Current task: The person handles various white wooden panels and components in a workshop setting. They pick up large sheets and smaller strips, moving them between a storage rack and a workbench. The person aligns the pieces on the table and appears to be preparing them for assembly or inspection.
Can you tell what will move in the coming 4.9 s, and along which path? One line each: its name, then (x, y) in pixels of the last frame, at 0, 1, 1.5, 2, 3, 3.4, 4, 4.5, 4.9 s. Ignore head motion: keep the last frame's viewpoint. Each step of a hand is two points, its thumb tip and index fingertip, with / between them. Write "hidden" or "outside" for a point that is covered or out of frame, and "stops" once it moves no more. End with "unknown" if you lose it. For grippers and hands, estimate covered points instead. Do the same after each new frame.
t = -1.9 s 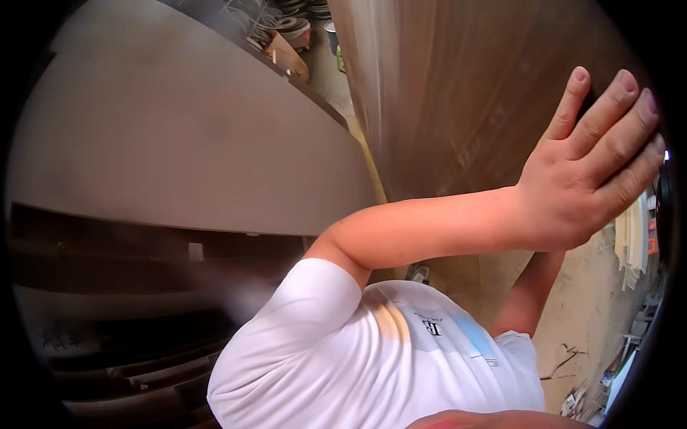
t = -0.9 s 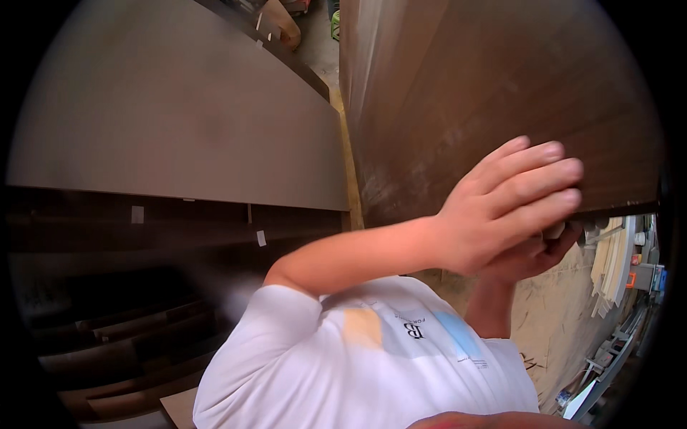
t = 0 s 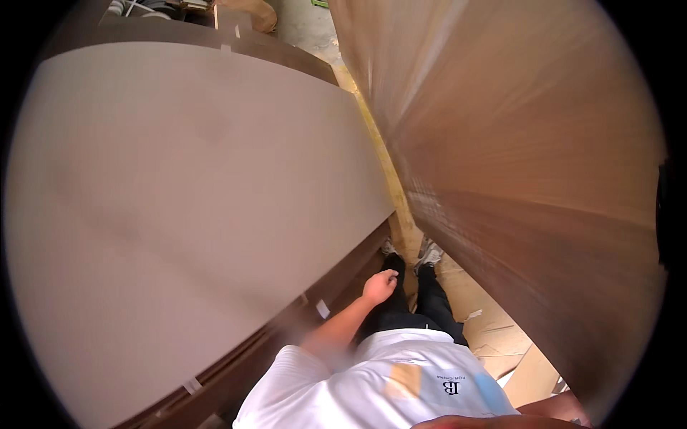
large brown wood-grain board: (515, 150) (480, 167) (478, 167) (532, 147) hidden hidden (615, 252) stops
large pale grey sheet: (188, 214) (188, 214) (188, 214) (188, 214) (188, 214) (188, 214) (188, 214) (130, 178) (134, 188)
left hand: (395, 280)/(396, 275) (371, 262)/(371, 258) (370, 262)/(372, 259) (372, 255)/(373, 250) (404, 274)/(401, 269) (411, 299)/(408, 292) (203, 363)/(184, 363) (132, 364)/(123, 362) (133, 378)/(128, 375)
right hand: (519, 227)/(521, 220) (415, 176)/(426, 180) (413, 172)/(425, 175) (555, 264)/(559, 254) unknown

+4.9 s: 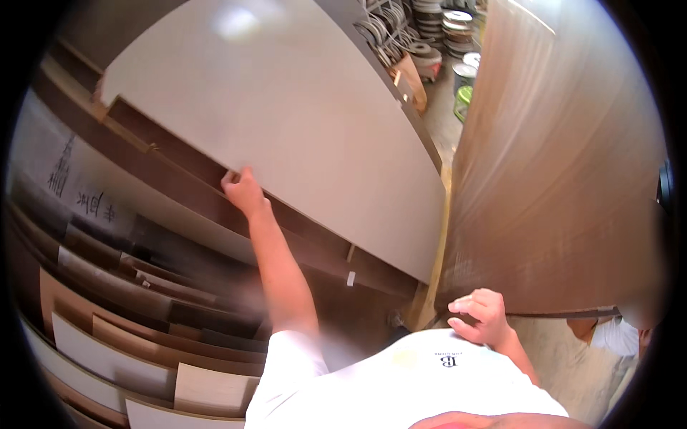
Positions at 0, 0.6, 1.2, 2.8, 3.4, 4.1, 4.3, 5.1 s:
large pale grey sheet: (306, 123) (329, 155) (409, 196) (322, 391) outside outside outside outside
left hand: (246, 166)/(236, 166) (299, 157)/(288, 148) (419, 250)/(405, 246) outside/(377, 425) outside unknown
right hand: (454, 318)/(459, 311) (462, 341)/(464, 329) (485, 346)/(480, 341) unknown

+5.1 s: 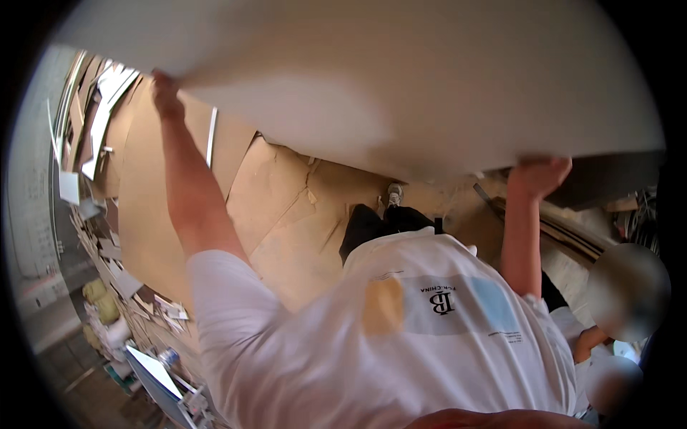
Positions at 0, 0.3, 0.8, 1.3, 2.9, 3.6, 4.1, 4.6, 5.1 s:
large pale grey sheet: (376, 75) (366, 58) outside outside stops
left hand: (153, 75)/(162, 65) (165, 65)/(172, 65) (231, 6)/(221, 6) (330, 108)/(328, 100) (456, 221)/(458, 218) (461, 278)/(460, 272) (461, 296)/(461, 292) (478, 295)/(474, 295) (497, 348)/(497, 344)
right hand: (563, 147)/(554, 149) (564, 126)/(554, 118) (541, 69)/(528, 65) (459, 182)/(458, 180) (422, 343)/(419, 338) (427, 362)/(423, 357) (457, 360)/(455, 355) (451, 370)/(448, 367) (460, 388)/(459, 385)

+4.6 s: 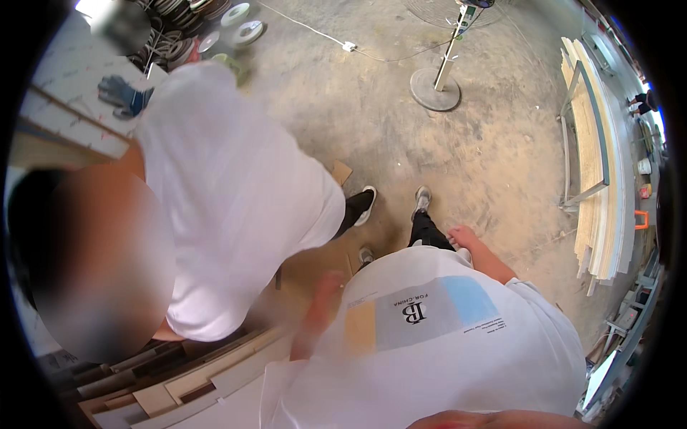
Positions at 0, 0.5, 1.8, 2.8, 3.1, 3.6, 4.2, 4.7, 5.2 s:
left hand: (341, 279)/(345, 279) (378, 198)/(375, 197) (328, 125)/(329, 129) (257, 67)/(257, 70) (252, 29)/(254, 31) (272, 5)/(272, 8) outside outside outside
right hand: (447, 230)/(446, 234) (472, 159)/(470, 162) (352, 46)/(353, 50) (328, 0)/(329, 4) (333, 7)/(334, 11) outside outside outside outside

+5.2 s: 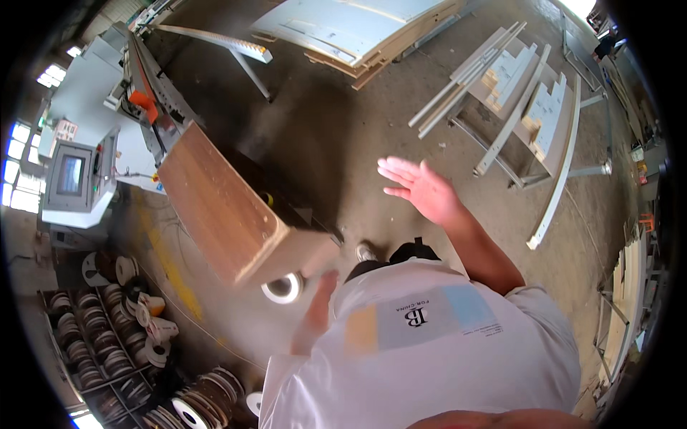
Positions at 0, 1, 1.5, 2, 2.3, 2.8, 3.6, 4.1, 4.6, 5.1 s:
narrow white wooden strip: (311, 45) (311, 45) (309, 32) (400, 1) (483, 27) (517, 47) (495, 37) (495, 37) (495, 37) hidden
short white drilled panel: (338, 40) (338, 40) (338, 40) (338, 40) (338, 40) (338, 40) (338, 40) (336, 35) (320, 28) outside
left hand: (335, 276)/(336, 274) (315, 174)/(316, 177) (297, 128)/(300, 133) (313, 93)/(313, 98) (338, 71)/(338, 77) (381, 58)/(380, 63) (349, 73)/(350, 77) (362, 74)/(336, 81) (329, 65)/(327, 74) (315, 45)/(309, 48)
right hand: (426, 162)/(389, 163) (347, 63)/(352, 63) (337, 69)/(342, 63) (407, 53)/(419, 50) (464, 79)/(476, 83) (497, 95)/(507, 100) (469, 88)/(475, 88) (439, 89)/(443, 89) (430, 79)/(433, 81) (333, 21)/(328, 27)

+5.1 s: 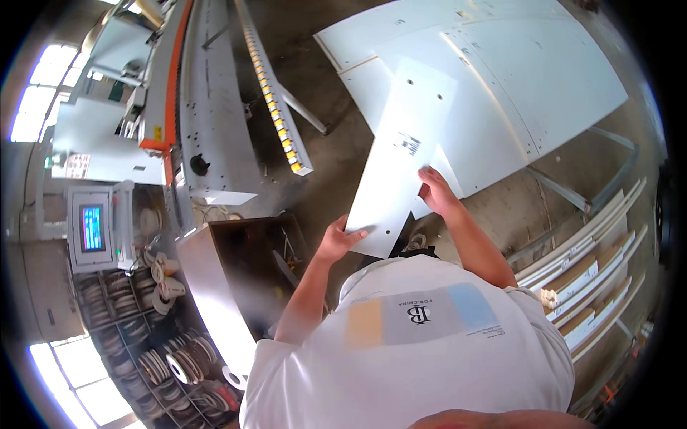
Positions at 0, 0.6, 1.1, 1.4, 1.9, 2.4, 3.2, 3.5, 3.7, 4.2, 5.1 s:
short white drilled panel: (403, 156) (258, 171) (171, 192) (164, 203) (171, 177) (163, 163) hidden hidden hidden hidden hidden
long white drilled slat: (496, 88) (496, 88) (496, 88) (496, 88) (496, 88) (496, 88) (496, 88) (489, 86) (490, 86) (468, 92) (458, 98)
long white drilled slat: (509, 84) (509, 84) (509, 84) (509, 84) (509, 84) (509, 84) (509, 84) (499, 78) (501, 79) (485, 91) (474, 94)
left hand: (365, 229)/(360, 214) (297, 223)/(273, 196) (221, 222)/(205, 212) (205, 221)/(194, 219) (200, 192)/(192, 190) (251, 173)/(246, 163) (292, 171)/(297, 162) (288, 172)/(292, 165) (289, 173)/(292, 166) (291, 173)/(294, 167) (301, 169)/(304, 161)
right hand: (419, 173)/(409, 169) (299, 174)/(300, 172) (250, 177)/(255, 173) (279, 169)/(284, 165) (311, 182)/(316, 177) (398, 226)/(399, 229) (500, 138)/(519, 136) (514, 142)/(538, 132) (515, 146)/(539, 135) (470, 171)/(501, 164) (480, 164)/(500, 159)

